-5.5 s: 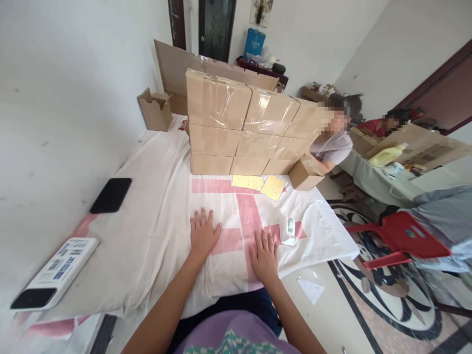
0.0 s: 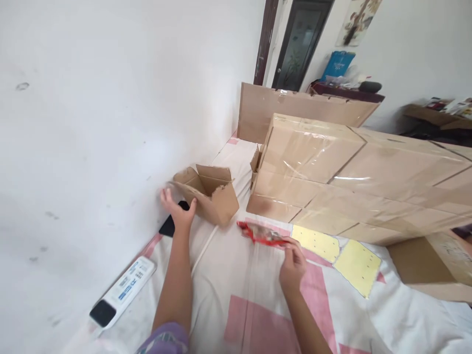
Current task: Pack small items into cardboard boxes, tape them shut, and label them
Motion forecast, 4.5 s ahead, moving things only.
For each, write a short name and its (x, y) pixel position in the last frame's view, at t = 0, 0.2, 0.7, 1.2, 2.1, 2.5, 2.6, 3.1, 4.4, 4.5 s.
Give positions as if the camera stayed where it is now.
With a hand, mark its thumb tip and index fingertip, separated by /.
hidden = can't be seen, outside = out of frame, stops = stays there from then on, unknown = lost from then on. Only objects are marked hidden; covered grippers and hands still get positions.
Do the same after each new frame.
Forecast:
small cardboard box: (209, 195) (221, 203) (224, 276) (290, 351) (291, 352) (300, 352) (299, 347) outside outside outside
red snack packet: (265, 235) (305, 295) (302, 329) outside outside outside outside outside outside outside
left hand: (197, 200)/(171, 188) (201, 201)/(201, 190) (196, 268)/(190, 265) (261, 315)/(248, 301) (282, 349)/(276, 298) (273, 327)/(277, 272) (266, 308)/(280, 266) (254, 302)/(249, 286) outside outside
right hand: (287, 246)/(280, 248) (330, 283)/(332, 298) (312, 331)/(313, 320) outside outside outside/(344, 334) outside/(375, 341) outside/(352, 339) outside outside

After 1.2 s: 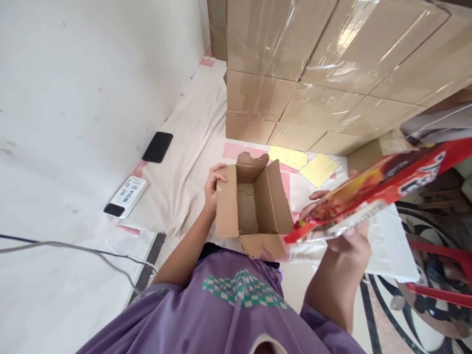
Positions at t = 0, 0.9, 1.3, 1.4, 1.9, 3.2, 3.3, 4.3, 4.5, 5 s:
small cardboard box: (253, 206) (253, 205) (258, 204) (258, 203) (255, 210) (262, 232) (260, 232) (258, 224) (256, 226) (249, 227)
red snack packet: (372, 194) (286, 198) (264, 199) (265, 197) (264, 206) (264, 225) (261, 225) hidden hidden (253, 226)
left hand: (230, 186)/(223, 184) (246, 203)/(244, 180) (240, 193)/(246, 164) (236, 186)/(249, 161) (224, 180)/(222, 174) (225, 267)/(235, 241) (220, 285)/(237, 253) (231, 239)/(244, 218) (231, 243)/(245, 222) (291, 297)/(314, 315)
right hand: (339, 219)/(337, 193) (265, 226)/(260, 205) (272, 218)/(285, 184) (289, 213)/(303, 181) (302, 208)/(293, 191) (305, 259)/(299, 223) (298, 262)/(292, 226) (296, 240)/(295, 226) (334, 241)/(334, 233) (329, 231)/(326, 234)

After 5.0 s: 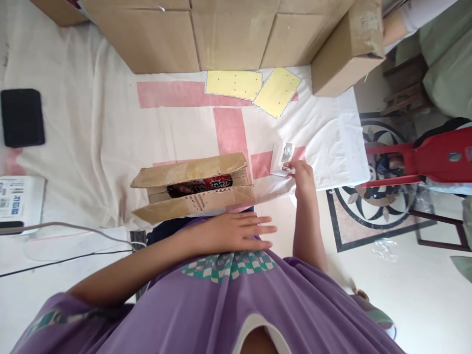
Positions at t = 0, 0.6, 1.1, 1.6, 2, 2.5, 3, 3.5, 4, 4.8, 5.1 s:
small cardboard box: (195, 188) (190, 177) (192, 172) stops
red snack packet: (200, 185) (195, 170) (196, 162) stops
left hand: (251, 238)/(272, 245) (289, 176)/(296, 143) (293, 180)/(294, 143) (290, 177)/(294, 144) (290, 177)/(293, 144) (291, 176)/(294, 144) (292, 176)/(294, 144) (290, 178)/(294, 146) (289, 178)/(294, 146) (280, 177)/(294, 147) (282, 177)/(295, 145)
right hand: (290, 162)/(287, 166) (290, 163)/(290, 166) (288, 178)/(288, 184) (275, 199)/(278, 210) (297, 184)/(299, 168) (282, 191)/(276, 177) (285, 191)/(280, 179) (297, 188)/(293, 180) (287, 174)/(281, 180) unknown

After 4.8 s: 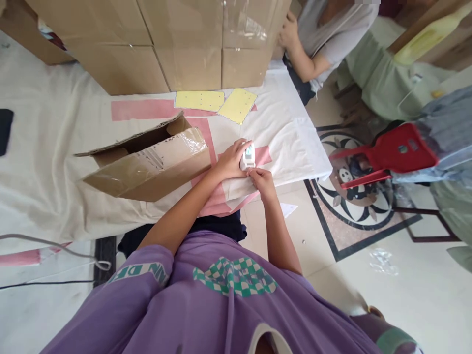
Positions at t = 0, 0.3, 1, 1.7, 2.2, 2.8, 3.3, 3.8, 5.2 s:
left hand: (248, 172)/(253, 142) (249, 172)/(253, 139) (249, 169)/(255, 146) (249, 169)/(255, 146) (249, 169)/(253, 146) (249, 171)/(253, 146) (249, 172)/(253, 147) (249, 173)/(252, 147) (247, 176)/(248, 176)

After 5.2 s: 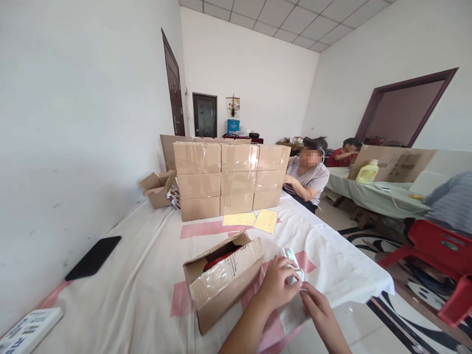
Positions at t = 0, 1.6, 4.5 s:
small cardboard box: (223, 278) (206, 280) (207, 277)
red snack packet: (220, 260) (209, 254) (211, 257)
strip of clear tape: (299, 286) (258, 279) hidden
left hand: (300, 285)/(303, 285) (260, 264)/(260, 273) (242, 296)/(249, 309)
right hand: (298, 290)/(295, 292) (240, 245)/(234, 245) (240, 249)/(234, 249)

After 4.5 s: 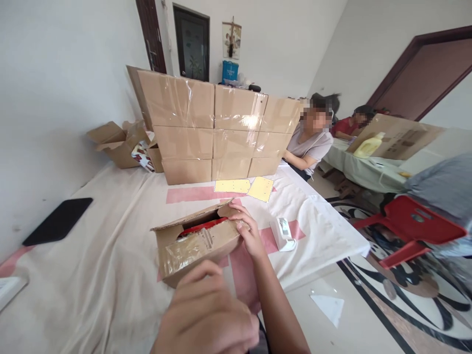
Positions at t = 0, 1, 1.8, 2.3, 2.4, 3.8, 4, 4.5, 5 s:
small cardboard box: (198, 243) (204, 237) (208, 235) (210, 235) stops
strip of clear tape: hidden hidden (237, 214) (236, 212) (233, 211) (222, 213) stops
left hand: (246, 307)/(258, 333) (197, 232)/(201, 219) (238, 214)/(239, 210) (237, 213)/(234, 205) (233, 212)/(229, 204) (225, 221)/(224, 213) (225, 220)/(223, 212) (226, 220)/(223, 211) (227, 213)/(222, 210)
right hand: (236, 222)/(229, 220) (237, 223)/(235, 208) (238, 222)/(248, 197) (237, 223)/(248, 198) (238, 223)/(248, 198) (237, 222)/(245, 200) stops

